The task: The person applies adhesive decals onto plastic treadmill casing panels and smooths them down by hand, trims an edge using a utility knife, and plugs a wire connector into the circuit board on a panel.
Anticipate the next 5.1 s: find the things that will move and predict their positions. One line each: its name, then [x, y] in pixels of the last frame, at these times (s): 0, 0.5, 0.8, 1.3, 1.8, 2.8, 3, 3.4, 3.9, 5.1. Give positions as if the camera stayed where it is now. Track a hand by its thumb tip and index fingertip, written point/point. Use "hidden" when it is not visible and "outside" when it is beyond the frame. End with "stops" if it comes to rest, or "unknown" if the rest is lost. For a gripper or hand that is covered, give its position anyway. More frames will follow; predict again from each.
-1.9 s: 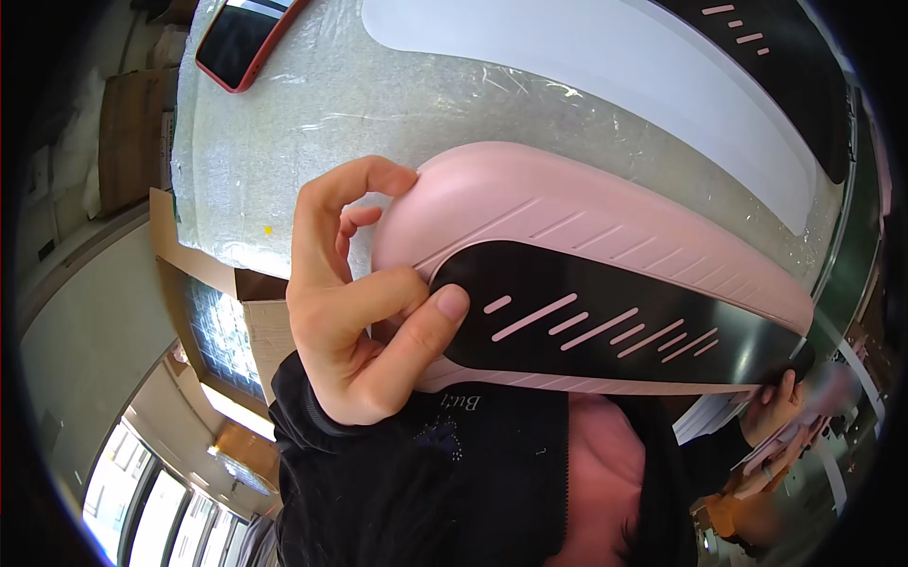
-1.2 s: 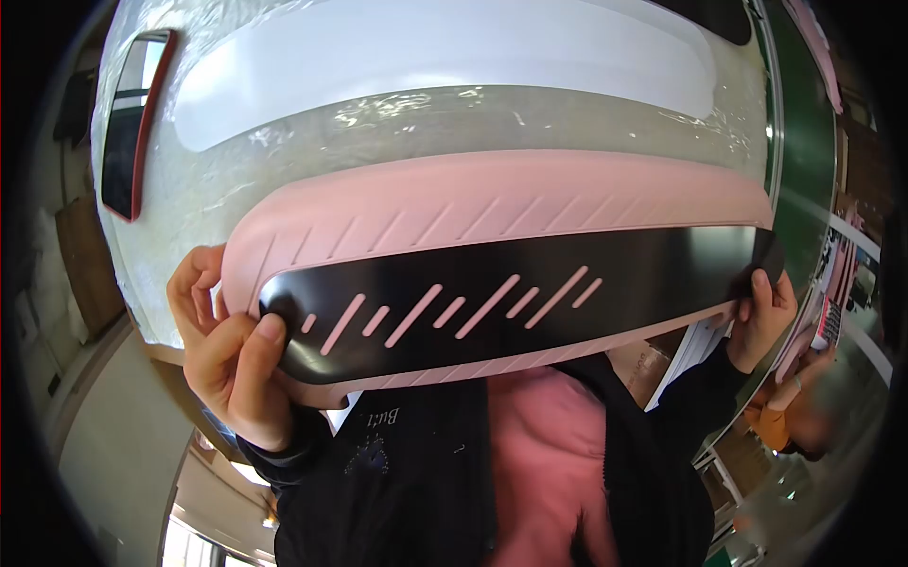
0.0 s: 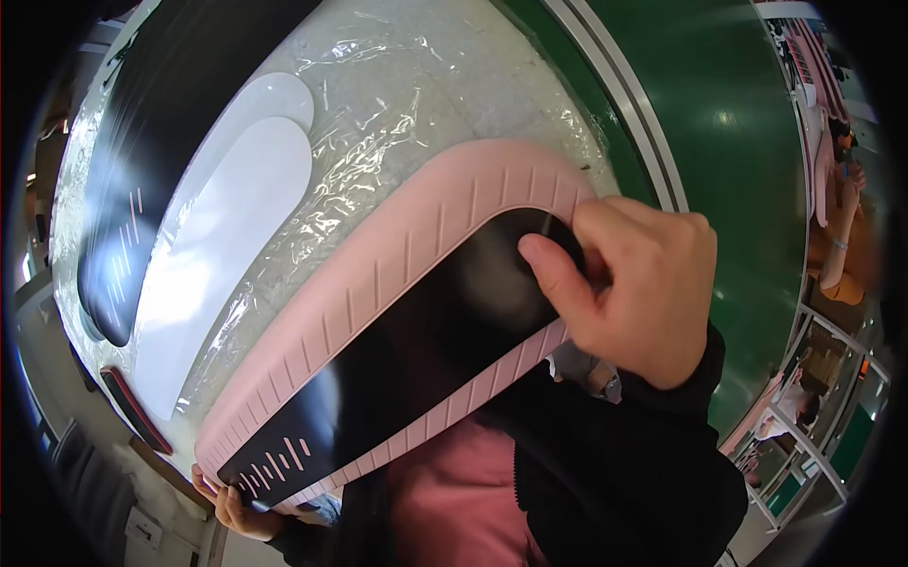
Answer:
pink plastic casing panel: [397, 312] [340, 377] [356, 335] [327, 373] [325, 381] [331, 355] [319, 377] [266, 452] [253, 484] [264, 468]
black decal with slanted slots: [404, 361] [355, 399] [357, 375] [320, 420] [312, 445] [326, 407] [333, 381] [273, 474] [262, 508] [274, 472]
left hand: [223, 490]/[232, 479] [231, 490]/[241, 487] [233, 490]/[242, 487] [233, 489]/[242, 490] [234, 491]/[242, 489] [232, 488]/[239, 485] [234, 491]/[240, 487] [235, 492]/[244, 489] [198, 501]/[192, 468] [246, 468]/[188, 456]
right hand: [547, 235]/[617, 264] [452, 369]/[476, 208] [353, 517]/[288, 457] [339, 497]/[285, 390] [335, 494]/[287, 403] [342, 487]/[301, 425] [367, 545]/[304, 525] [305, 496]/[251, 428] [314, 555]/[261, 513] [241, 462]/[202, 422]

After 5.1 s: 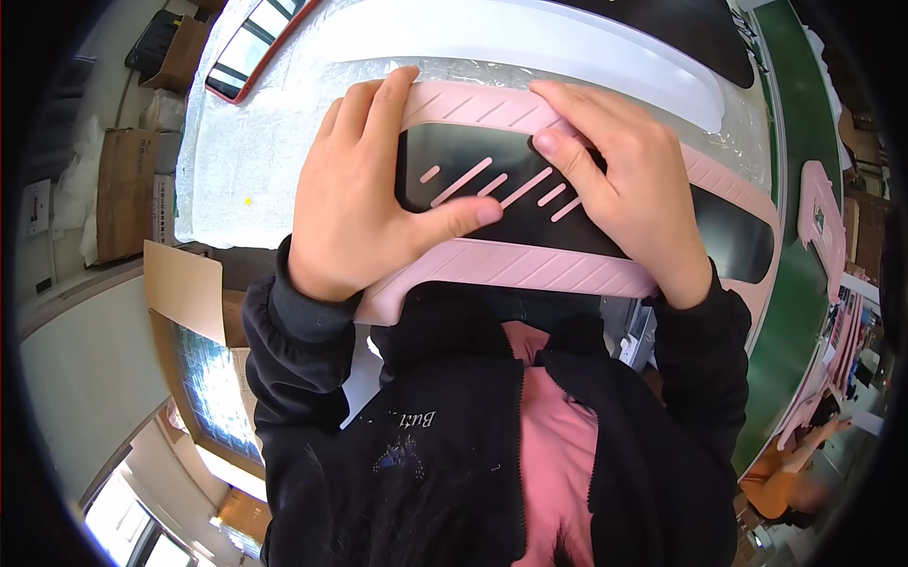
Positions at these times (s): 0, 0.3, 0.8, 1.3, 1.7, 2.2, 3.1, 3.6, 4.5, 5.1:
pink plastic casing panel: [553, 191] [557, 188] [550, 194] [542, 184] [538, 183] [552, 185] [602, 203] [595, 205] [579, 201] [583, 205]
black decal with slanted slots: [567, 206] [562, 177] [542, 209] [550, 199] [549, 202] [584, 195] [628, 209] [614, 205] [581, 200] [589, 213]
left hand: [473, 174]/[418, 74] [487, 173]/[421, 84] [409, 104]/[407, 75] [384, 100]/[405, 88] [391, 111]/[404, 90] [402, 118]/[412, 90] [405, 103]/[418, 85] [401, 100]/[418, 83] [403, 105]/[416, 86] [402, 108]/[417, 86]
right hand: [533, 157]/[548, 91] [529, 135]/[547, 88] [504, 133]/[544, 94] [502, 109]/[532, 95] [478, 125]/[521, 88] [620, 184]/[669, 106] [626, 275]/[717, 218] [615, 221]/[682, 158] [568, 227]/[588, 157] [587, 135]/[609, 110]

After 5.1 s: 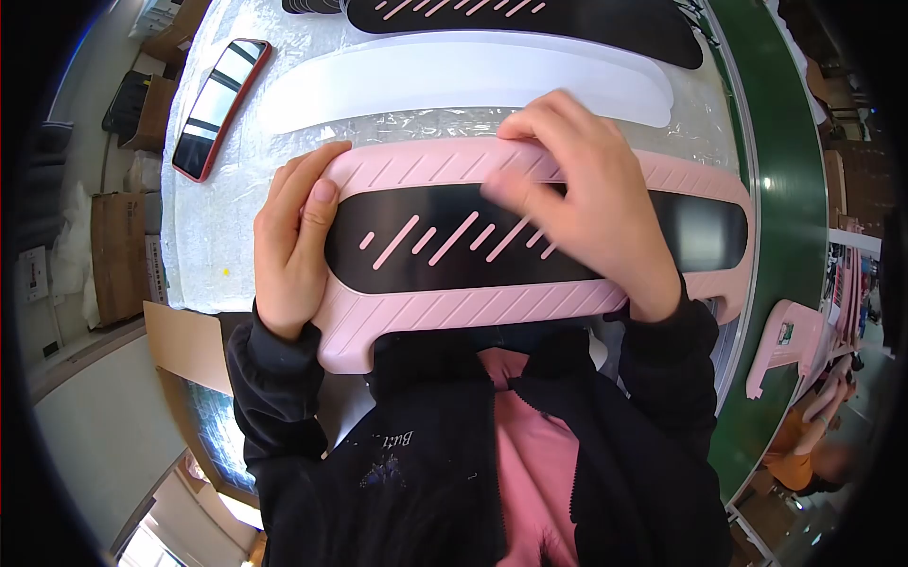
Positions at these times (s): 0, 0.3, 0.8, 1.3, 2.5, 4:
pink plastic casing panel: [525, 234] [523, 234] [526, 230] [596, 226] outside [544, 232]
black decal with slanted slots: [532, 241] [530, 237] [534, 229] [604, 216] outside [549, 237]
left hand: [331, 181]/[346, 152] [330, 181]/[345, 152] [366, 206]/[353, 156] [344, 192]/[339, 139] unknown
right hand: [509, 170]/[529, 138] [511, 194]/[512, 139] [671, 182]/[672, 139] [710, 293]/[767, 244] unknown

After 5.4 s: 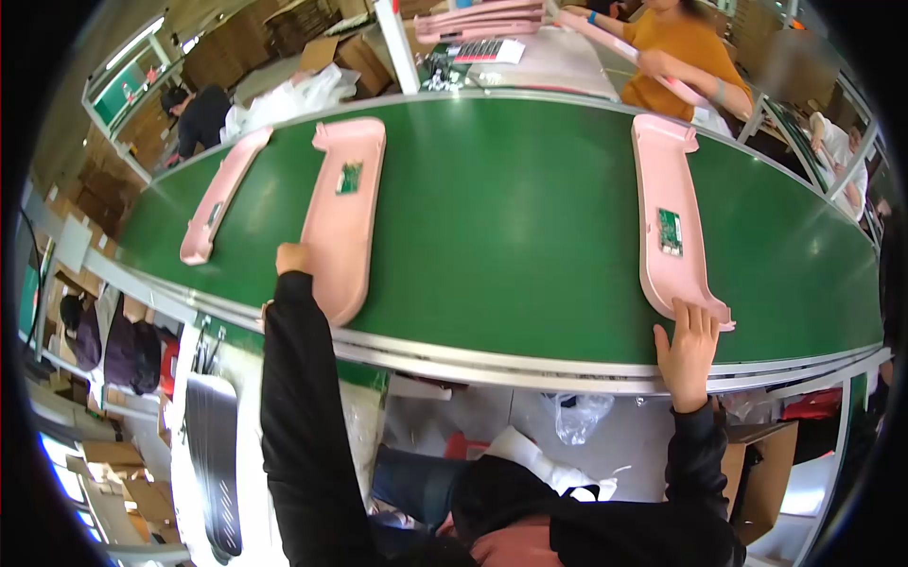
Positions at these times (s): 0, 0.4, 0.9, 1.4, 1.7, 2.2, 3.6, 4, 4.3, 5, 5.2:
pink plastic casing panel: [345, 220] outside stops
pink plastic casing panel: [670, 220] [654, 221] [622, 166] [277, 551] [300, 547] [291, 565] [311, 556] [320, 560] [325, 553] [344, 548] [344, 548]
clear protective film: hidden hidden [622, 166] [285, 528] [309, 534] [298, 558] [259, 543] [259, 543] [259, 543] hidden hidden
left hand: [299, 250]/[299, 250] [316, 224]/[311, 213] [232, 351]/[216, 331] outside outside outside outside outside outside [225, 553]/[233, 563] [215, 556]/[224, 564]
right hand: [665, 327]/[679, 302] [647, 308]/[658, 316] [793, 315]/[787, 277] [352, 392]/[328, 401] [290, 417]/[290, 418] [291, 453]/[286, 440] [224, 374]/[219, 354] outside/[269, 560] outside [214, 531]/[203, 523] [212, 553]/[198, 546]

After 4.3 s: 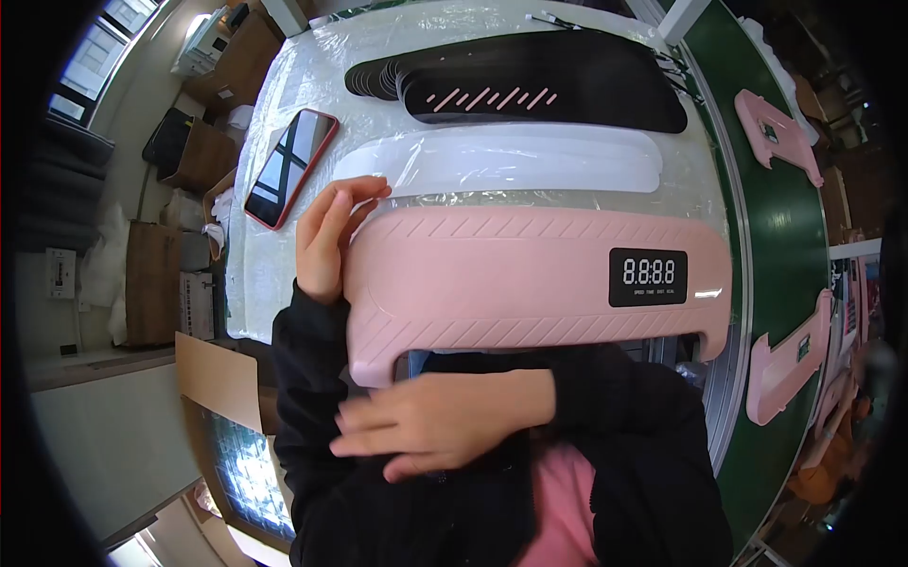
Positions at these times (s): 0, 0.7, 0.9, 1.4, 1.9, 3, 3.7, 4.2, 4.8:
pink plastic casing panel: [532, 276] [520, 285] [520, 285] [520, 285] [520, 285] [520, 285] [520, 285] [573, 267] [608, 298]
black decal with slanted slots: [553, 99] [549, 89] [546, 82] [544, 94] [552, 97] hidden hidden [842, 248] [767, 151]
white backing sheet: hidden hidden hidden hidden [409, 102] [490, 157] [494, 166] stops
left hand: [344, 194]/[374, 188] [410, 96]/[389, 111] [403, 81]/[386, 97] [397, 69]/[409, 90] [395, 82]/[405, 97] [323, 144]/[310, 142] unknown
right hand: [403, 488]/[352, 452] [458, 79]/[458, 58] [431, 80]/[428, 52] [406, 105]/[411, 92] [411, 80]/[417, 84] unknown

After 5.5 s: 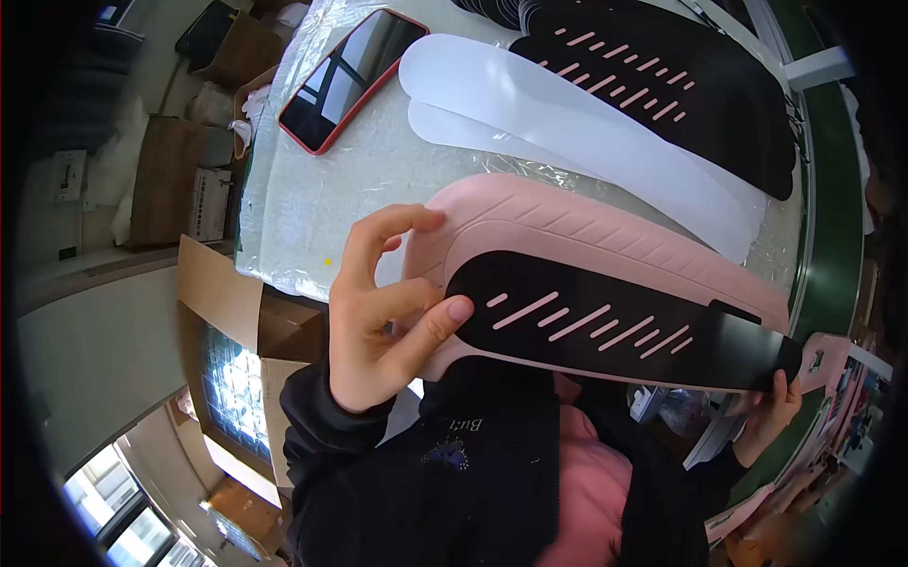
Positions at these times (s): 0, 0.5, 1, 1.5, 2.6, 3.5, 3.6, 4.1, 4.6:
pink plastic casing panel: [603, 269] [588, 264] [581, 263] [593, 291] [621, 301] [680, 308] [680, 308] [686, 308] [689, 307]
black decal with slanted slots: [638, 326] [627, 329] [628, 330] [626, 327] [661, 318] [695, 332] [693, 334] [694, 335] [685, 332]
left hand: [463, 310]/[438, 317] [465, 281]/[445, 293] [465, 277]/[446, 292] [462, 274]/[439, 288] [466, 264]/[438, 286] [452, 255]/[428, 267] [447, 254]/[425, 269] [463, 255]/[450, 251] [442, 251]/[429, 196]
right hand: [779, 372]/[778, 363] [780, 367]/[785, 355] [781, 365]/[784, 360] [782, 363]/[784, 357] [768, 355]/[771, 352] [768, 350]/[770, 355] stops

